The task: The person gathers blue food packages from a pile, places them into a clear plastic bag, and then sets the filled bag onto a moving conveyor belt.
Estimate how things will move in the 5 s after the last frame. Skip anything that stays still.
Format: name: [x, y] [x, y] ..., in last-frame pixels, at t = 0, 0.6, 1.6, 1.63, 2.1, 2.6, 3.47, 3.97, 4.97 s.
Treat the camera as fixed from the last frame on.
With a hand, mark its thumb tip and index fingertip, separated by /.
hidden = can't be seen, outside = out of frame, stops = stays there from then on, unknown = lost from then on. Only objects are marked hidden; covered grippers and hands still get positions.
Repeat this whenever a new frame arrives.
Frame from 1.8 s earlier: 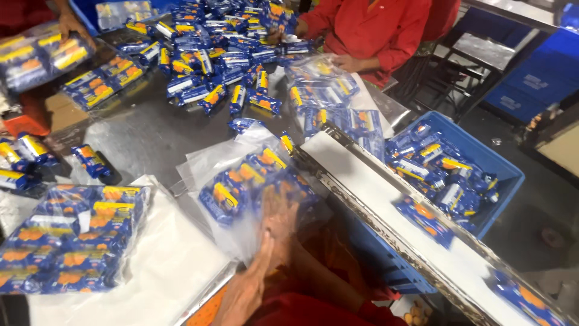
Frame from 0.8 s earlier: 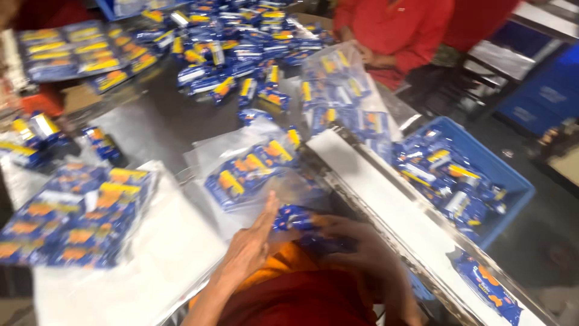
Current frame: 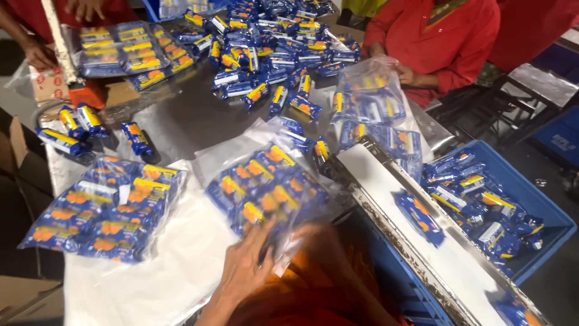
clear plastic bag: [267, 192] [227, 138] [182, 94] stops
clear plastic bag: hidden [275, 182] [265, 173] [265, 175] [255, 176] [257, 177] [261, 178] [267, 183] [279, 186]
blue biscuit packets: hidden hidden [435, 235] [435, 235] [394, 197] [308, 209] [259, 162] [289, 178] hidden
blue biscuit packets: hidden hidden hidden hidden hidden hidden [453, 246] [396, 194] [272, 171]
left hand: [273, 249]/[279, 214] [235, 169]/[239, 149] [273, 202]/[277, 204] [269, 199]/[273, 202] [282, 212]/[284, 210] [280, 224]/[284, 190] [258, 248]/[279, 227] [263, 224]/[270, 191] [263, 259]/[285, 215]
right hand: [292, 221]/[288, 203] [307, 204]/[317, 179] [299, 202]/[302, 214] [302, 203]/[302, 213] [394, 213]/[405, 190] [313, 229]/[310, 219] [250, 182]/[255, 164] [362, 185]/[371, 182] [251, 197]/[257, 178]

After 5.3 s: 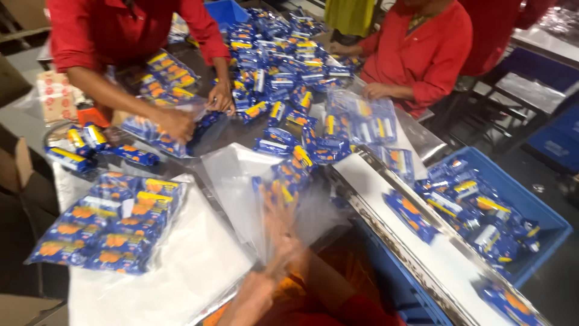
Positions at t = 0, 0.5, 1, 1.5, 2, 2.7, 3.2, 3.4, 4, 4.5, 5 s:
clear plastic bag: [280, 199] [288, 202] [273, 203] [265, 209] [264, 205] [277, 209] [273, 213] [279, 220] [274, 216] [285, 208] [285, 210]
blue biscuit packets: [410, 216] [368, 172] [356, 231] [240, 208] [250, 214] stops
blue biscuit packets: hidden hidden hidden [413, 232] [358, 177] [309, 257] [324, 219] [324, 232] hidden hidden hidden
blue biscuit packets: hidden hidden hidden hidden hidden hidden [401, 209] [371, 180] [333, 252] [311, 215] hidden
blue biscuit packet: hidden hidden hidden hidden hidden hidden hidden hidden outside outside [325, 240]
left hand: [267, 281]/[286, 253] [284, 245]/[292, 217] [273, 250]/[289, 204] [260, 283]/[283, 242] [259, 272]/[273, 225] [269, 274]/[280, 224] [271, 287]/[289, 245] [277, 282]/[288, 236] [275, 276]/[287, 222] [281, 277]/[295, 235] [281, 270]/[294, 223]
right hand: [260, 215]/[258, 197] [365, 187]/[372, 170] [362, 251]/[356, 227] [252, 230]/[247, 208] [342, 186]/[349, 180] [329, 275]/[322, 250] [318, 224]/[316, 216] [361, 187]/[372, 180] [346, 270]/[343, 244] [299, 239]/[303, 222] [341, 255]/[342, 235]

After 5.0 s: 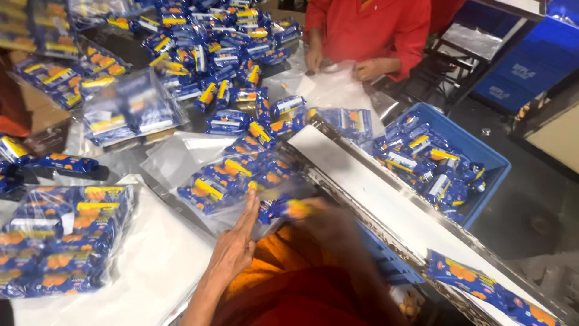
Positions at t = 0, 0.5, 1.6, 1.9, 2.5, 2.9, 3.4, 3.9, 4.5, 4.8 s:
clear plastic bag: [240, 186] [238, 189] [235, 190] [221, 186] [214, 181] [213, 158] [134, 143] [173, 157] stops
clear plastic bag: hidden hidden hidden hidden hidden [211, 186] [211, 186] [211, 186] [238, 198] [233, 198]
blue biscuit packet: [285, 210] [256, 199] hidden hidden hidden hidden hidden hidden hidden hidden
blue biscuit packets: [466, 276] [394, 220] [257, 212] [210, 216] hidden hidden hidden hidden hidden hidden
blue biscuit packets: hidden hidden hidden hidden hidden hidden hidden hidden [468, 264] [429, 216]
left hand: [245, 245]/[253, 197] [240, 249]/[253, 199] [239, 248]/[249, 202] [226, 266]/[228, 220] [233, 231]/[231, 200] [220, 206]/[213, 190] [222, 208]/[220, 197] [233, 218]/[234, 209] [247, 229]/[249, 220] [249, 227]/[246, 224]
right hand: [302, 222]/[302, 203] [396, 231]/[402, 209] [258, 222]/[255, 208] [223, 236]/[212, 210] [223, 222]/[225, 187] [226, 173]/[227, 161] [164, 162]/[146, 137] [309, 175]/[309, 163] [458, 286]/[457, 248] [427, 247]/[428, 222]

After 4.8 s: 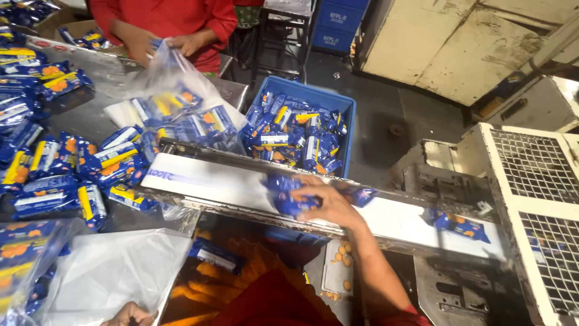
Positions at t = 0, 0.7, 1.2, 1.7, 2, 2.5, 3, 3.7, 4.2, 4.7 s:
clear plastic bag: [118, 276] [111, 270] [108, 278] [101, 273] [98, 277] [111, 266] [110, 280] [98, 284] [108, 270] [99, 280]
blue biscuit packets: [291, 195] [127, 296] [157, 268] [116, 295] [114, 270] [100, 222] [95, 247] hidden hidden hidden
blue biscuit packets: hidden hidden hidden hidden hidden [218, 171] [161, 184] [134, 299] [110, 251] hidden
blue biscuit packets: hidden hidden hidden hidden hidden hidden hidden hidden [197, 175] [200, 191]
left hand: [149, 298]/[145, 297] [120, 305]/[116, 299] [66, 325]/[73, 317] outside/[76, 293] outside/[86, 293] outside/[137, 294] [132, 325]/[139, 311] outside/[111, 283] outside/[122, 288] outside/[80, 275]
right hand: [305, 219]/[298, 197] [172, 288]/[152, 282] [174, 254]/[163, 253] [135, 299]/[121, 281] [118, 289]/[105, 282] [107, 272]/[96, 253] [164, 190]/[158, 171] [156, 294]/[139, 281] [125, 251]/[115, 229] [202, 206]/[191, 181]

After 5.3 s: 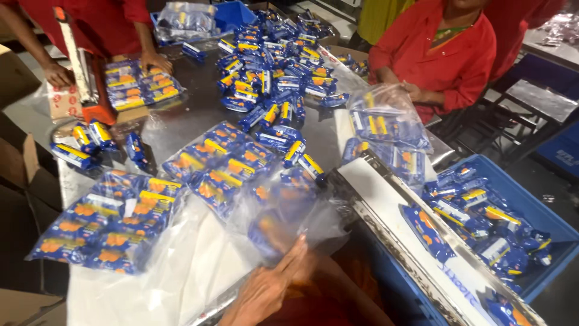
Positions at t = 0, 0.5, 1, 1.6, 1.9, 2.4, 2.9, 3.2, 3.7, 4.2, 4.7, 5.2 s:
clear plastic bag: [289, 217] [282, 208] [285, 223] [287, 209] [297, 207] [287, 200] [291, 209] [288, 209] [279, 211] [292, 205] [293, 210] [300, 205]
blue biscuit packets: [273, 234] [254, 215] [258, 212] [248, 205] [250, 205] [250, 205] hidden hidden hidden hidden hidden hidden
blue biscuit packets: hidden hidden hidden [433, 244] [400, 203] [412, 212] [322, 231] [326, 206] [327, 219] [327, 219] hidden hidden
blue biscuit packets: hidden hidden hidden hidden hidden hidden hidden [414, 207] [362, 174] [425, 225] [305, 232] [311, 227]
left hand: [273, 286]/[301, 244] [262, 285]/[280, 239] [270, 296]/[295, 256] [257, 287]/[282, 247] [268, 269]/[281, 230] [271, 265]/[281, 223] [267, 278]/[288, 230] [273, 284]/[295, 257] [263, 263]/[274, 234] [270, 258]/[278, 220] [278, 270]/[292, 228] [279, 267]/[294, 226]
right hand: [271, 248]/[270, 220] [256, 233]/[252, 207] [266, 215]/[262, 190] [260, 219]/[250, 201] [375, 218]/[382, 200] [403, 225]/[411, 206] [306, 246]/[307, 232] [305, 226]/[303, 206] [368, 185]/[375, 170] [437, 246]/[439, 220] [283, 256]/[277, 244] [382, 226]/[393, 215]

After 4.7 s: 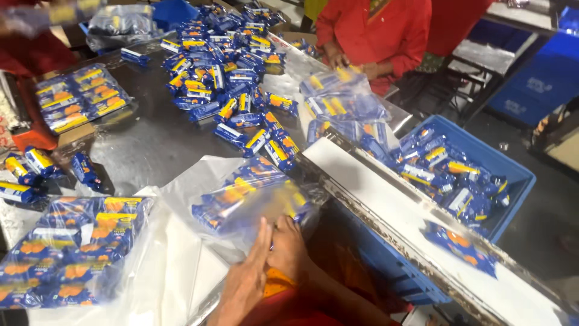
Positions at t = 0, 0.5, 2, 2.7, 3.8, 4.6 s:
clear plastic bag: [253, 206] [266, 200] [227, 213] [137, 139] [136, 131] [136, 131]
clear plastic bag: hidden hidden hidden [221, 201] [242, 207] [241, 198]
left hand: [256, 270]/[263, 225] [258, 266]/[266, 223] [220, 262]/[210, 244] [228, 265]/[217, 251] [256, 228]/[258, 228] [265, 231]/[264, 225]
right hand: [260, 255]/[251, 244] [352, 207]/[360, 194] [254, 259]/[246, 230] [216, 189]/[216, 180] [285, 209]/[288, 207] [277, 222]/[290, 230]

